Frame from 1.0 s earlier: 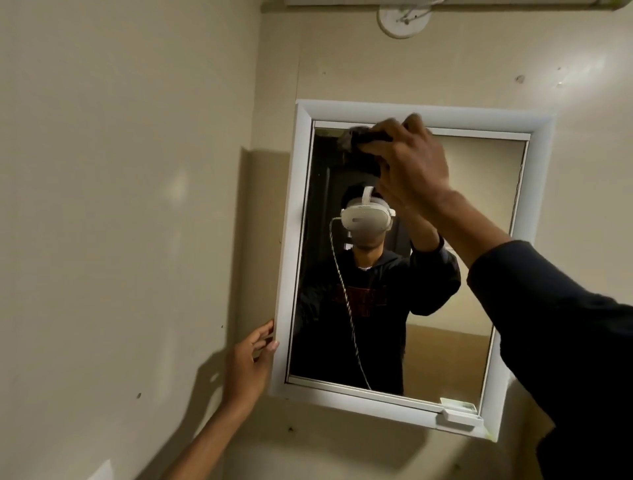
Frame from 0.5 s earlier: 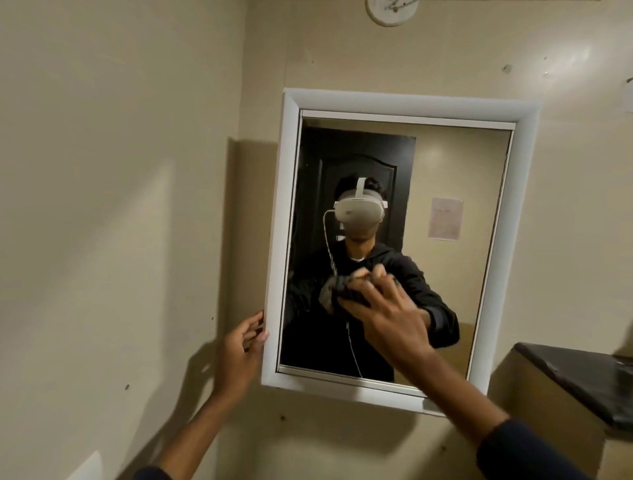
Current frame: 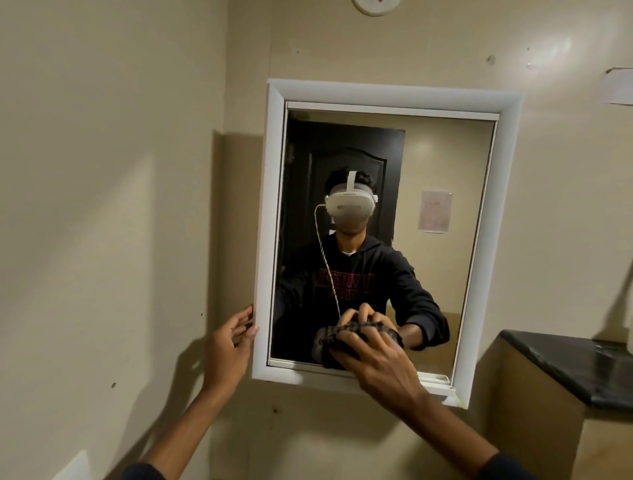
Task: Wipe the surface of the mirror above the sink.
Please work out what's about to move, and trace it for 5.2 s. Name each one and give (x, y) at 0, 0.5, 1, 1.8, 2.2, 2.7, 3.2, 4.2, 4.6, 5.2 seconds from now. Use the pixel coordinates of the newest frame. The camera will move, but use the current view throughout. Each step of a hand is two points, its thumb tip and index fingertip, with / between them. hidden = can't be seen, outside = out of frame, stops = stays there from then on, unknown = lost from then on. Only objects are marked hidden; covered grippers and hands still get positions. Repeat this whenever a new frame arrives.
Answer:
dark checkered cloth: (356, 342) (400, 137) (392, 246) (417, 248) (451, 138) (429, 355) (465, 257) (347, 176) (459, 227) (324, 252)
right hand: (351, 349)/(334, 338) (407, 143)/(396, 131) (394, 267)/(379, 254) (424, 257)/(412, 241) (470, 141)/(456, 128) (427, 380)/(421, 356) (456, 263)/(473, 242) (351, 205)/(353, 179) (435, 240)/(454, 215) (338, 275)/(335, 254)

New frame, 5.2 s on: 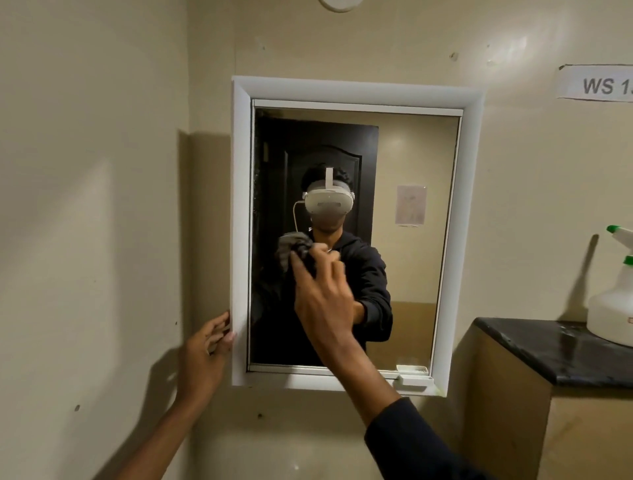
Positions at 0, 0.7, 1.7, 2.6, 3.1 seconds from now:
dark checkered cloth: (300, 252) (320, 321) (373, 341) (414, 214) (511, 234)
left hand: (232, 334)/(228, 313) (233, 334)/(227, 312) (241, 337)/(231, 311) (319, 267)/(306, 212) (447, 283)/(440, 229)
right hand: (315, 275)/(311, 254) (314, 346)/(314, 323) (373, 370)/(372, 337) (408, 244)/(406, 202) (543, 263)/(517, 221)

